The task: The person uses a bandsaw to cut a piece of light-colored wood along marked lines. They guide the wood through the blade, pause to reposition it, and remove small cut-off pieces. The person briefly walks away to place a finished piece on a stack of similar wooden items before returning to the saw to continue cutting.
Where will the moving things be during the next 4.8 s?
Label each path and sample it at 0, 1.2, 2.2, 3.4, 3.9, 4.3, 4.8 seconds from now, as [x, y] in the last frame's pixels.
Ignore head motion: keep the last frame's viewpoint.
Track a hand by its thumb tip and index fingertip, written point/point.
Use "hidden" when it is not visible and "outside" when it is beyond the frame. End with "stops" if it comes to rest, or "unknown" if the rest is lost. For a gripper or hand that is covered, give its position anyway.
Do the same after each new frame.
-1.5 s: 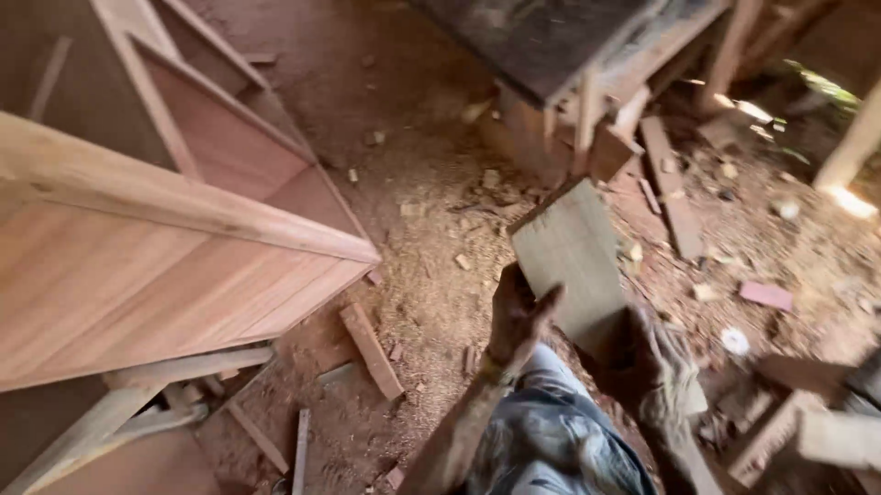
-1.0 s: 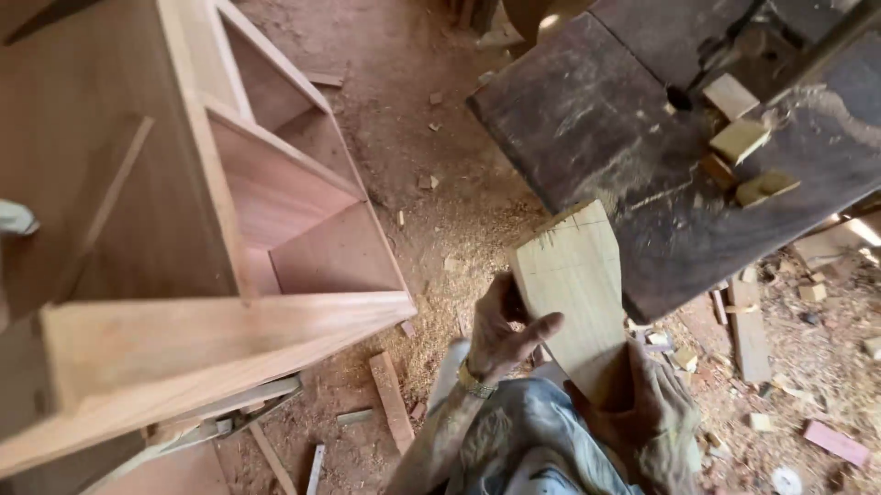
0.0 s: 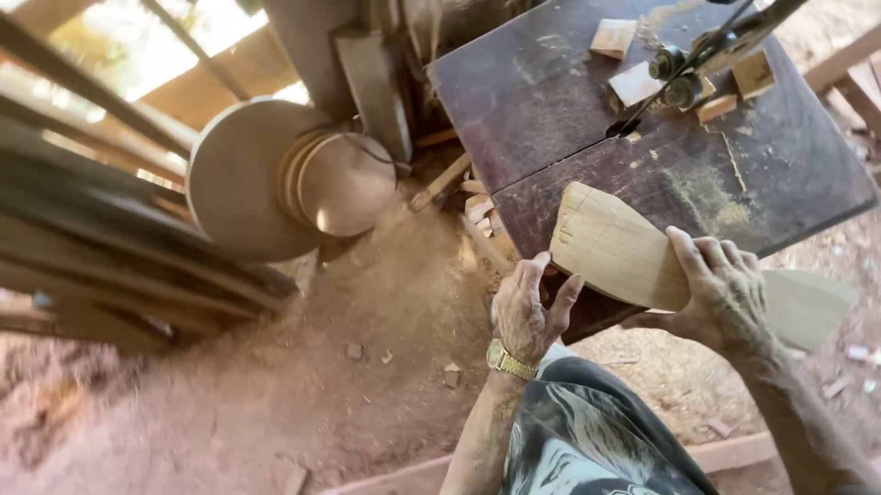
curved light-colored wooden piece: [661, 267] [615, 218] [630, 203] [639, 170] stops
left hand: [580, 277]/[547, 250] [575, 128]/[582, 125] [591, 106]/[595, 101] [617, 87]/[624, 81] [620, 85]/[627, 78] stops
right hand: [635, 328]/[677, 230] [537, 218]/[638, 191] [555, 185]/[653, 175] [571, 178]/[670, 162] [573, 174]/[672, 158] [578, 171]/[674, 156] [580, 178]/[678, 160]

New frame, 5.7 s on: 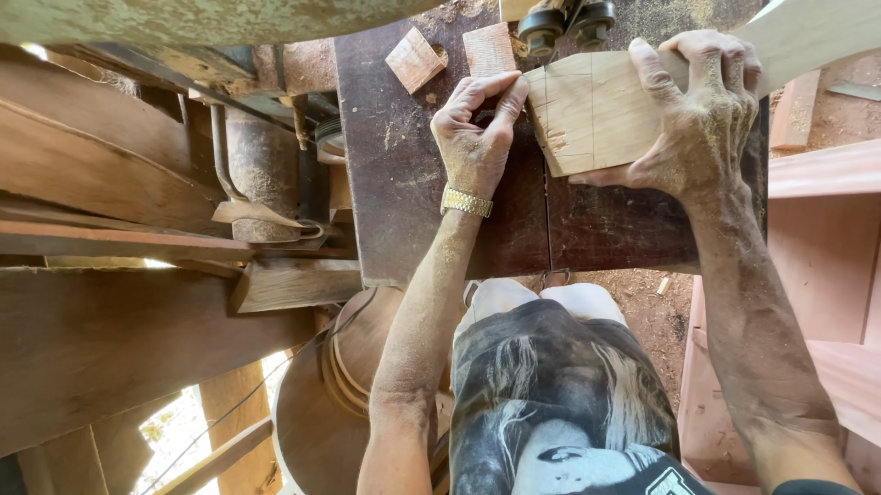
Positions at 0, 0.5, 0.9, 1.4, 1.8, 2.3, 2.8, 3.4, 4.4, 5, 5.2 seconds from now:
curved light-colored wooden piece: [643, 102] [642, 98] [640, 95] [641, 91] [641, 84] [644, 78] [645, 72] [642, 67] [643, 59] stops
left hand: [523, 85]/[516, 71] [521, 79]/[515, 65] [522, 76]/[516, 62] [523, 71]/[516, 58] [523, 69]/[515, 55] [523, 64]/[516, 50] [521, 59]/[513, 45] [519, 54]/[512, 40] [517, 42]/[510, 29] [517, 35]/[509, 18] [517, 34]/[509, 15]
right hand: [588, 170]/[645, 50] [585, 166]/[644, 46] [585, 167]/[644, 42] [587, 160]/[648, 40] [592, 154]/[649, 39] [591, 156]/[644, 26] [588, 155]/[649, 22] [589, 140]/[652, 19] [582, 140]/[647, 5] [593, 131]/[653, 4] [592, 132]/[654, 4]

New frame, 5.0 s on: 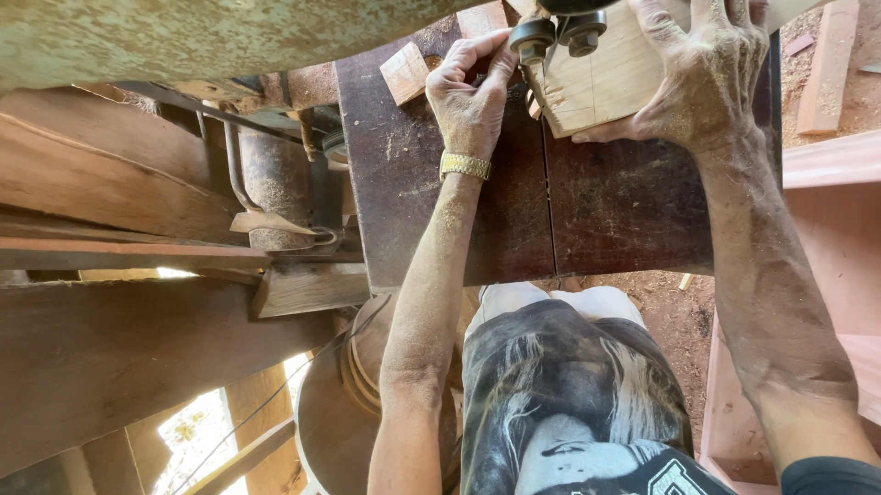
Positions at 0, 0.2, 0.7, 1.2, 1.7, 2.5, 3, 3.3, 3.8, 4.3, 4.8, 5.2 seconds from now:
curved light-colored wooden piece: [641, 55] [641, 55] [640, 49] [639, 42] [637, 14] [606, 240] [606, 252] [603, 223] [604, 205] [601, 198] [602, 193] [603, 191]
thin pale wood offcut: hidden hidden hidden [520, 42] [497, 69] stops
left hand: [514, 43]/[505, 27] [514, 42]/[505, 24] [513, 38]/[505, 16] [508, 25]/[500, 11] [435, 152]/[424, 139] [575, 246]/[534, 209] [564, 228]/[528, 186] [574, 241]/[530, 176] [588, 249]/[545, 173] [584, 239]/[540, 170] stops
right hand: [595, 135]/[652, 5] [595, 136]/[653, 4] [593, 133]/outside [590, 111]/outside [618, 90]/outside [566, 289]/[647, 185] [599, 363]/[668, 279] [578, 314]/[623, 233] [587, 292]/[603, 201] [593, 283]/[600, 194] stops

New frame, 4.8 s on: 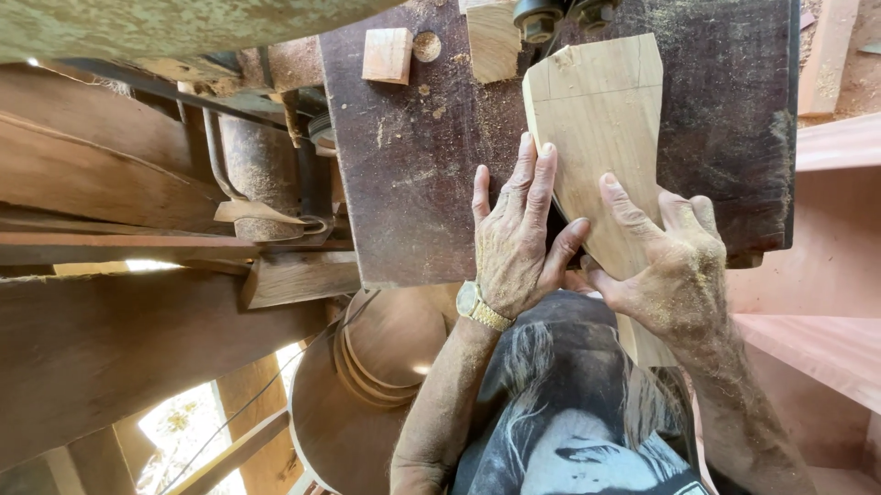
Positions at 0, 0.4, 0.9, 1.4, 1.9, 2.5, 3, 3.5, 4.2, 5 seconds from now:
right hand: [599, 266]/[607, 178] [596, 268]/[608, 177] [598, 268]/[606, 175] [592, 273]/[603, 176] [591, 271]/[602, 176] [591, 265]/[604, 173] [589, 261]/[604, 171] [584, 263]/[598, 175] [582, 252]/[602, 170] [580, 252]/[601, 168]

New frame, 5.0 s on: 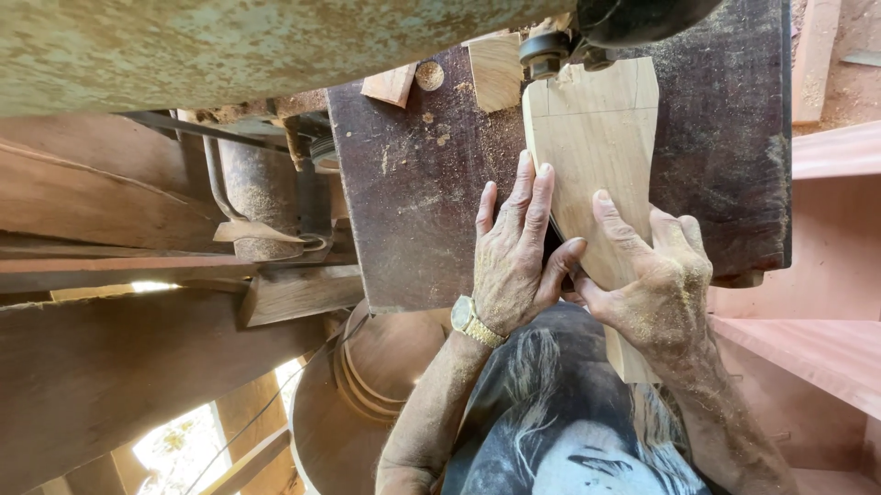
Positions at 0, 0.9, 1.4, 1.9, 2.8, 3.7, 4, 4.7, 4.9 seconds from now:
curved light-colored wooden piece: [600, 195] [597, 194] [598, 191] [597, 191] [599, 186] [597, 182] stops
left hand: [584, 245]/[541, 168] [579, 245]/[543, 174] [578, 242]/[542, 173] [577, 241]/[541, 171] [573, 232]/[544, 165] [572, 226]/[541, 161] stops
right hand: [582, 275]/[602, 195] [581, 272]/[596, 193] [579, 273]/[598, 191] [579, 276]/[599, 190] [585, 268]/[598, 185] [583, 261]/[597, 179] [584, 258]/[597, 176] stops

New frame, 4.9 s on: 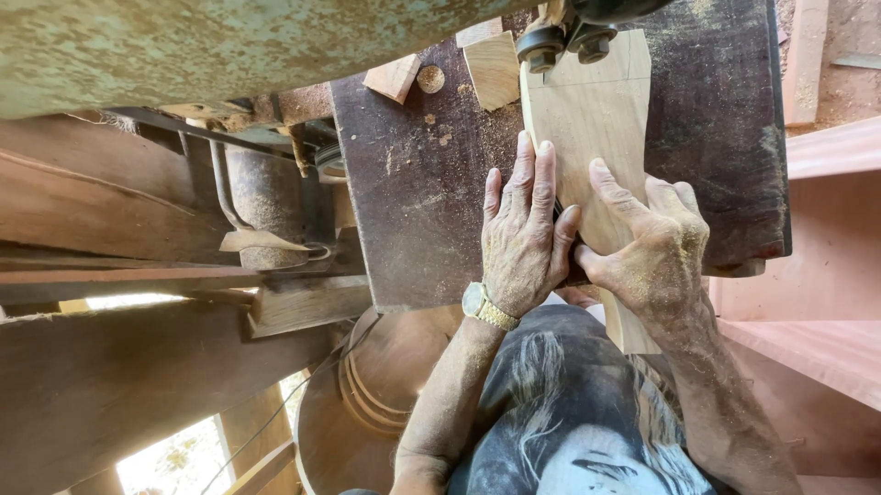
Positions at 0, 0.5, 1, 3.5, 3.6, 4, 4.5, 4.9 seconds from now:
curved light-colored wooden piece: [597, 166] [595, 167] [676, 237] [553, 272] [542, 269] [548, 268] [543, 263] [542, 255]
left hand: [575, 210]/[542, 147] [572, 208]/[540, 145] [624, 291]/[614, 211] unknown
right hand: [587, 243]/[597, 163] [585, 242]/[595, 162] [620, 307]/[669, 240] [520, 393]/[585, 341] [525, 400]/[580, 341] [537, 397]/[584, 350] [543, 401]/[595, 342] [550, 400]/[597, 341]

